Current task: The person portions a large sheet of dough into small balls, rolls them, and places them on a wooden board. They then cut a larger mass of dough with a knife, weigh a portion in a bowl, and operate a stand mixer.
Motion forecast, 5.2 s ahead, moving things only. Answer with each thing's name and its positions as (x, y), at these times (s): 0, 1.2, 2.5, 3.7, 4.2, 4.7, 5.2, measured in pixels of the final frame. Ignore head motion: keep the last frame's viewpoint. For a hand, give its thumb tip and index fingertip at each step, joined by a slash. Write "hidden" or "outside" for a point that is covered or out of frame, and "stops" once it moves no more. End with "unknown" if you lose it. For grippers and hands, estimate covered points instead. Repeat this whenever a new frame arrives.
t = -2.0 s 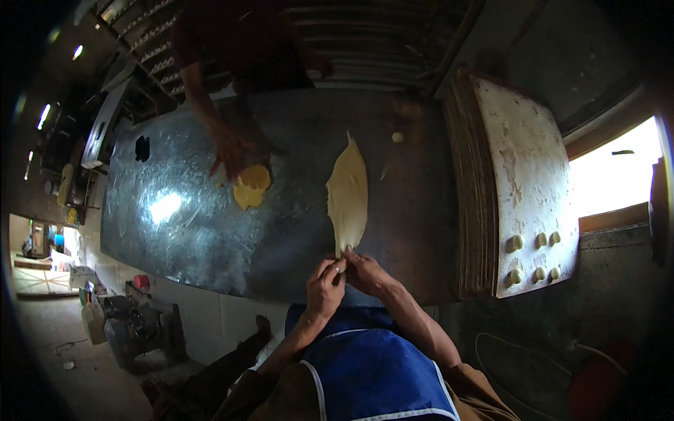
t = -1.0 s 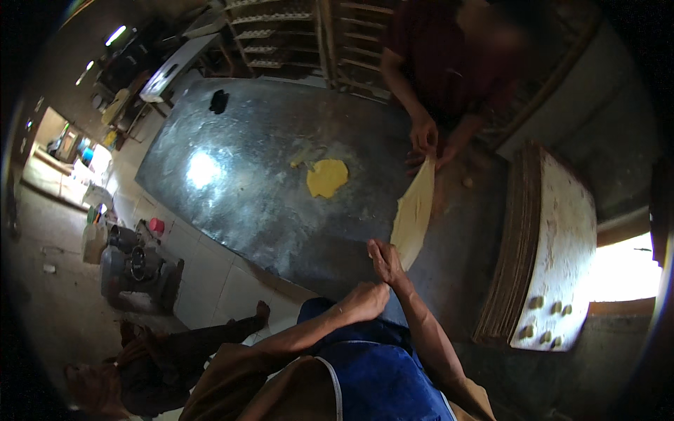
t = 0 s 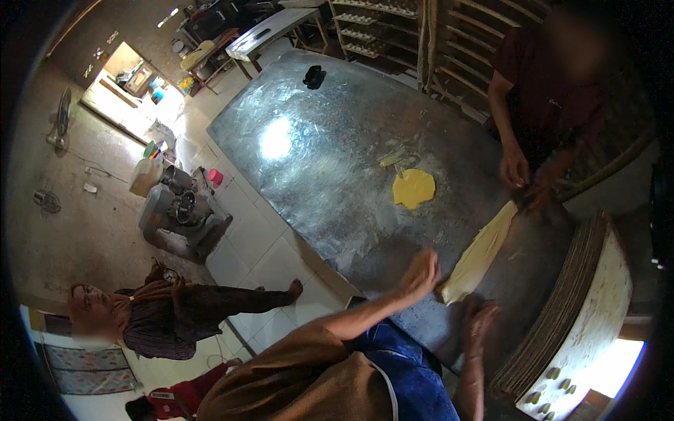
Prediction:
small dough ball: hidden (410, 270) hidden hidden (501, 302) (576, 401) (572, 402)
small dough ball: hidden hidden hidden (484, 343) (528, 390) outside (555, 420)
left hand: (434, 266)/(432, 263) (356, 240)/(351, 227) (433, 277)/(432, 270) (404, 268)/(406, 267) (483, 309)/(494, 312) (571, 401)/(589, 401) (561, 393)/(587, 390)
right hand: (469, 317)/(482, 313) (477, 334)/(486, 332) (457, 317)/(468, 314) (479, 333)/(490, 332) (465, 350)/(472, 346) unknown

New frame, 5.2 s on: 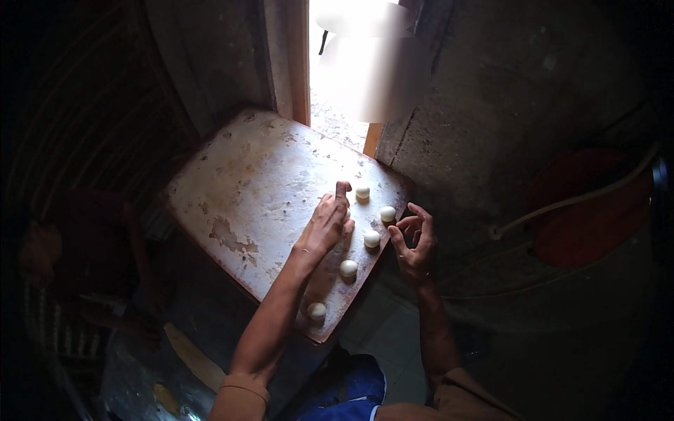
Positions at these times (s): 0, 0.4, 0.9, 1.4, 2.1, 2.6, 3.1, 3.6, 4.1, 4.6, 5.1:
small dough ball: hidden hidden hidden hidden hidden hidden hidden (243, 413) (274, 366) (324, 283) (383, 177)
left hand: (352, 219)/(344, 177) (263, 354)/(245, 345) (230, 384)/(223, 377) (229, 366)/(237, 370) (239, 414)/(245, 412) (228, 391)/(222, 395) (231, 400)/(218, 398) (234, 405)/(223, 406) (225, 413)/(220, 415) (227, 366)/(229, 354) (383, 186)/(378, 149)
right hand: (392, 229)/(412, 206) (299, 372)/(293, 365) (236, 375)/(239, 385) (251, 396)/(256, 390) (223, 401)/(223, 396) (267, 369)/(265, 359) (284, 355)/(282, 345) (280, 365)/(278, 359) (285, 375)/(282, 367) (295, 373)/(288, 366) (415, 191)/(439, 168)

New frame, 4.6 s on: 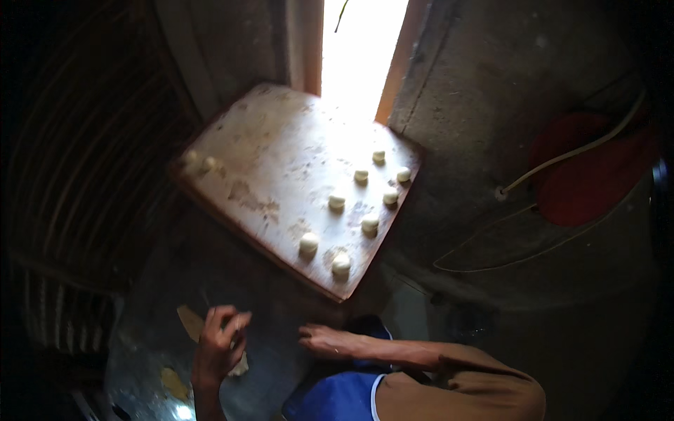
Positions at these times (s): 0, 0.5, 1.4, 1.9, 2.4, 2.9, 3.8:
long dough sheet: (195, 324) (195, 324) (211, 336) (212, 345) stops
small dough ball: (344, 240) (396, 141) (389, 141) stops
small dough ball: hidden hidden hidden hidden (246, 378) (268, 356) (307, 315)
left hand: (245, 334)/(249, 318) (396, 149)/(391, 116) (248, 358)/(240, 358) (249, 355)/(259, 355) (276, 364)/(287, 363) (259, 402)/(253, 399) (236, 384)/(230, 389)
right hand: (313, 342)/(305, 334) (427, 152)/(449, 131) (267, 358)/(268, 359) (269, 374)/(275, 366) (242, 387)/(238, 387) (270, 371)/(267, 367) (286, 329)/(286, 323)

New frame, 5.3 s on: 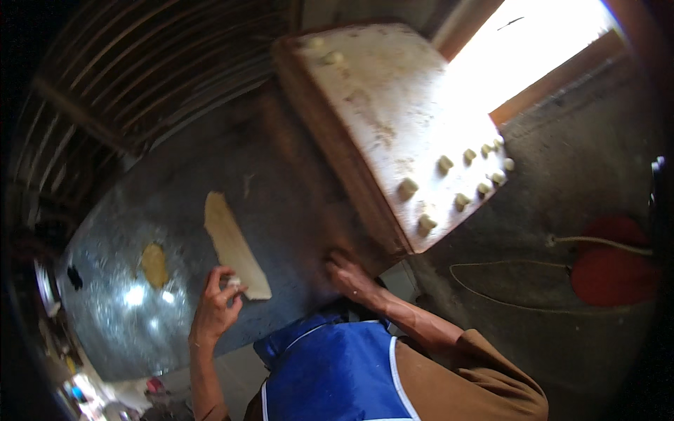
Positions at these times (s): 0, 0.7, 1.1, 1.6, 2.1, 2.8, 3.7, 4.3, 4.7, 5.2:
small dough ball: (233, 282) (381, 112) (374, 116) hidden hidden (350, 261) (409, 106) (369, 118) stops
left hand: (237, 295)/(244, 280) (271, 229)/(251, 193) (227, 316)/(219, 305) (208, 297)/(199, 288) (208, 297)/(198, 288) (208, 296)/(197, 286) (208, 298)/(197, 289) (249, 303)/(227, 285) (267, 291)/(255, 279) (256, 277)/(270, 279)
right hand: (328, 274)/(324, 262) (398, 224)/(440, 189) (386, 127)/(373, 106) (310, 258)/(315, 250) (308, 255)/(315, 248) (341, 268)/(345, 256) (396, 91)/(444, 50) (346, 194)/(337, 165) (282, 285)/(279, 285) (272, 302)/(284, 304)

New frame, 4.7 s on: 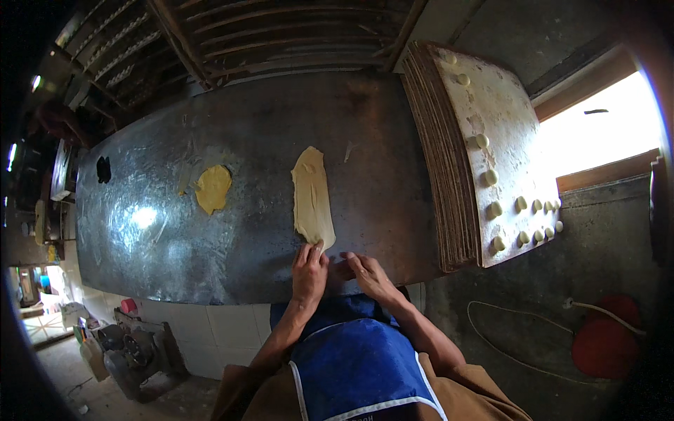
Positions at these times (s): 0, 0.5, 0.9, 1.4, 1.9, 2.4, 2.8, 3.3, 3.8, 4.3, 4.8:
small dough ball: hidden hidden hidden (321, 281) (301, 277) (286, 274) (277, 272) (264, 270) (252, 268) (520, 137) (509, 149)
small dough ball: hidden hidden (320, 267) hidden hidden hidden (391, 249) (434, 232) (490, 208) (552, 176) (515, 177)
left hand: (325, 258)/(319, 241) (317, 240)/(331, 247) (328, 257)/(336, 264) (318, 277)/(319, 277) (279, 231)/(264, 222) (287, 258)/(280, 256) (277, 243)/(269, 238) (265, 250)/(254, 241) (254, 270)/(258, 262) (508, 149)/(532, 118) (315, 206)/(300, 190)
right hand: (345, 257)/(338, 256) (329, 269)/(336, 275) (313, 273)/(300, 261) (280, 250)/(278, 248) (344, 238)/(354, 222) (353, 258)/(359, 247) (382, 244)/(379, 235) (369, 244)/(373, 236) (389, 253)/(394, 249) (539, 178)/(576, 178) (494, 240)/(526, 226)

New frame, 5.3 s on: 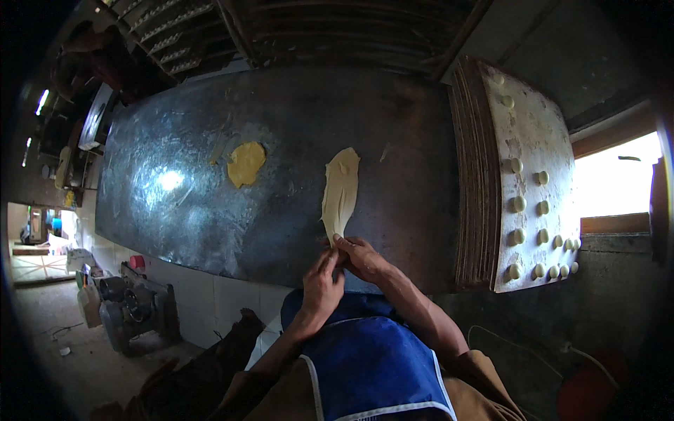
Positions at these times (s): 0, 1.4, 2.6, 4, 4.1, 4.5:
small dough ball: hidden hidden (297, 243) (570, 190) (568, 189) (574, 188)
small dough ball: hidden hidden (400, 260) (597, 221) (571, 219) (574, 214)
left hand: (344, 267)/(339, 255) (306, 259)/(306, 255) (297, 234)/(291, 229) (557, 186)/(580, 169) (554, 187)/(577, 171) (330, 186)/(319, 171)
right hand: (339, 237)/(329, 251) (337, 258)/(340, 250) (391, 250)/(400, 242) (578, 214)/(612, 224) (562, 217)/(601, 221) (471, 288)/(507, 266)

